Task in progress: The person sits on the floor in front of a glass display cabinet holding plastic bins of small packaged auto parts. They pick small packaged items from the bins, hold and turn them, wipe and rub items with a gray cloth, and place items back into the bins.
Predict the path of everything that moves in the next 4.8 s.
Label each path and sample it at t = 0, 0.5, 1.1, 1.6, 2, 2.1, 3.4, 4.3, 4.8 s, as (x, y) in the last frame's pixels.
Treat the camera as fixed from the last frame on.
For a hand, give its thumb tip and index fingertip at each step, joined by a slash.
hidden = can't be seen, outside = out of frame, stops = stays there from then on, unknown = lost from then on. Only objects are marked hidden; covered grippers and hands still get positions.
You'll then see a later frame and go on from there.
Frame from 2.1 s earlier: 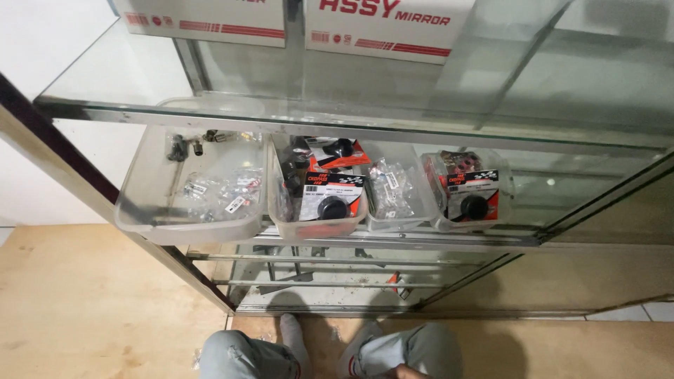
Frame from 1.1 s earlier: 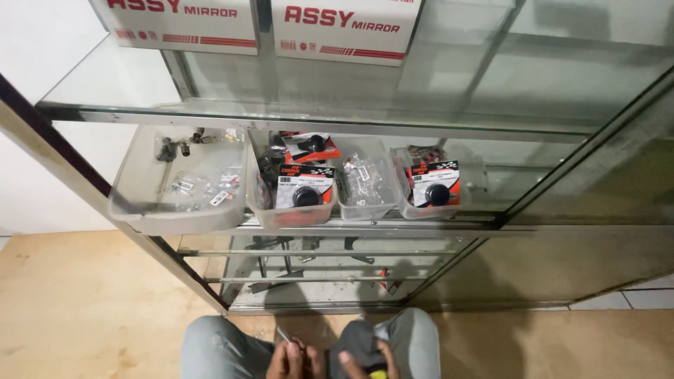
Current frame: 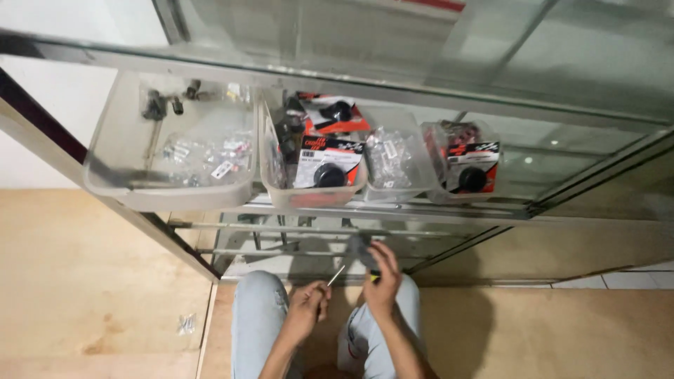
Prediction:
gray cloth with yellow patch: (362, 254) (367, 272) (343, 324) (374, 277) (356, 320) (388, 281) (353, 346) (387, 305) (397, 321)
long silver bolt: (335, 277) (331, 285) (332, 299) (333, 311) (340, 314) (343, 315) hidden (337, 335) (329, 335)
left hand: (320, 288)/(327, 298) (319, 300)/(323, 310) (321, 323)/(326, 330) (318, 324)/(316, 336) (328, 331)/(330, 345) (329, 332)/(332, 348) (332, 347)/(332, 344) (319, 347)/(321, 360) (313, 344)/(308, 363)
right hand: (363, 275)/(359, 255) (366, 282)/(369, 266) (352, 331)/(353, 328) (375, 294)/(378, 285) (360, 337)/(359, 333) (387, 303)/(388, 291) (365, 358)/(368, 352) (382, 332)/(386, 323) (391, 332)/(400, 320)

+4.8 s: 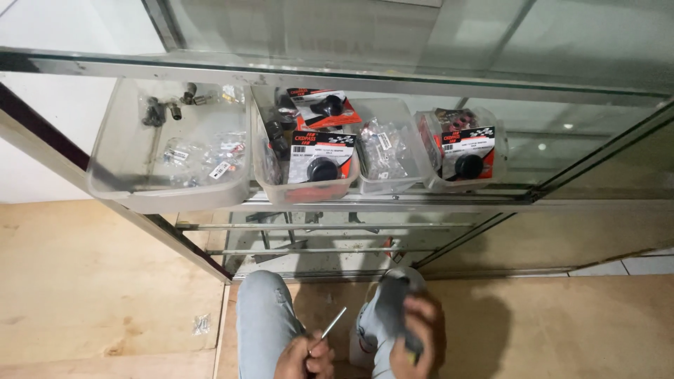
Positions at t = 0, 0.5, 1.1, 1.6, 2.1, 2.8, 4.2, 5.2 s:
gray cloth with yellow patch: (393, 306) (364, 307) (366, 312) (353, 332) (361, 303) (361, 320) (357, 300) (372, 282)
long silver bolt: (332, 324) (351, 334) (339, 333) (335, 337) (331, 340) (333, 334) (325, 343) hidden
left hand: (316, 333)/(312, 352) (330, 350)/(334, 350) (341, 331)/(334, 327) (331, 336)/(335, 333) (327, 345)/(335, 345) (329, 340)/(336, 340) (319, 342)/(325, 337) (387, 123)/(381, 119)
right hand: (388, 317)/(396, 304) (373, 324)/(368, 297) (357, 326)/(357, 308) (372, 339)/(380, 330) (365, 323)/(372, 317) (371, 336)/(368, 334) (370, 312)/(371, 303) (375, 292)/(374, 273)

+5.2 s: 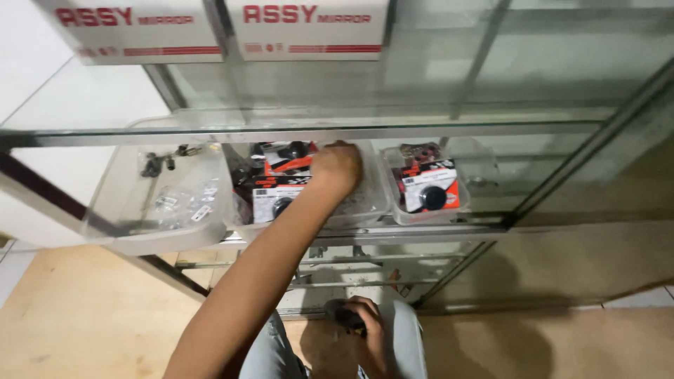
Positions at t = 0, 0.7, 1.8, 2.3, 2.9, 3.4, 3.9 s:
gray cloth with yellow patch: (347, 316) (348, 311) hidden hidden (348, 316) (345, 321) (290, 324)
small clear packet of metal parts: hidden hidden hidden hidden (185, 287) (294, 318) (298, 300)
left hand: (350, 161)/(347, 157) (149, 181)/(156, 172) (157, 213)/(154, 202) (180, 196)/(167, 188) (181, 291)/(187, 278) (284, 318)/(282, 314) (292, 318)/(295, 301)
right hand: (349, 326)/(348, 307) (356, 309)/(353, 294) unknown

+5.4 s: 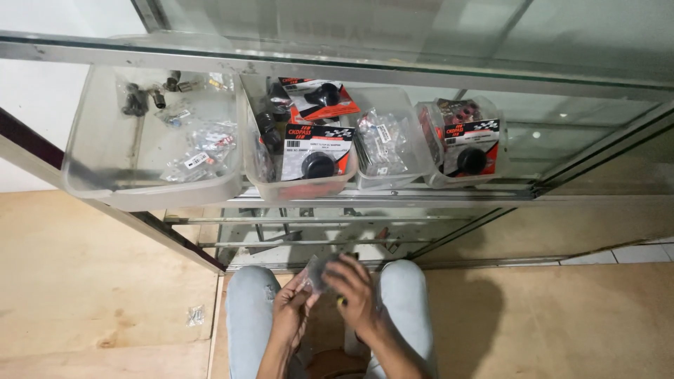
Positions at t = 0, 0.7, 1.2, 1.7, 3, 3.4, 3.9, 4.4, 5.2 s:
gray cloth with yellow patch: (323, 273) (325, 276) (317, 281) (318, 279) (361, 260) (360, 257) (354, 258) (355, 257) (320, 291)
small clear packet of metal parts: (305, 280) (306, 280) hidden hidden (319, 274) (329, 282) (329, 277) (326, 277) hidden
left hand: (310, 290)/(312, 267) (311, 290)/(313, 267) (313, 288)/(315, 267) (315, 287)/(316, 266) (316, 287)/(317, 266) (325, 296)/(327, 277) (325, 296)/(325, 272) (323, 292)/(323, 268) (319, 305)/(324, 279)
right hand: (338, 296)/(323, 280) (338, 291)/(330, 275) (333, 293)/(327, 277) (335, 287)/(329, 274) (365, 276)/(361, 255) (360, 276)/(352, 260) (361, 275)/(352, 260) (362, 274)/(353, 261) (340, 304)/(327, 293)

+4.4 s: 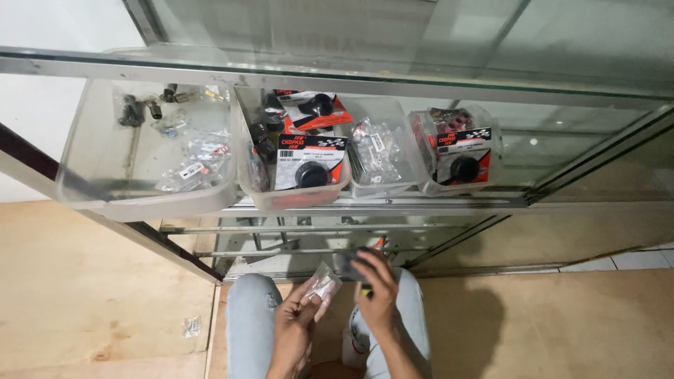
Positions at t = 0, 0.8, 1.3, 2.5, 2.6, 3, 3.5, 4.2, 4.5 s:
gray cloth with yellow patch: (352, 265) (317, 300) (320, 294) (356, 272) (339, 290) (366, 278) (345, 319) (356, 289) (337, 289)
small clear packet of metal parts: (322, 285) hidden hidden (311, 292) (307, 292) (313, 297) (336, 293) (306, 284) (310, 287)
left hand: (319, 300)/(320, 276) (316, 313)/(320, 287) (312, 315)/(316, 287) (307, 311)/(308, 287) (308, 311)/(309, 286) (306, 312)/(311, 292) (317, 314)/(325, 287) (300, 293)/(305, 285) (300, 298)/(304, 284)
right hand: (359, 282)/(350, 269) (336, 312)/(324, 301) (331, 310)/(324, 298) (364, 291)/(357, 268) (360, 302)/(349, 286) (371, 289)/(370, 263) (355, 326)/(344, 299) (362, 307)/(360, 289) (349, 308)/(339, 301)

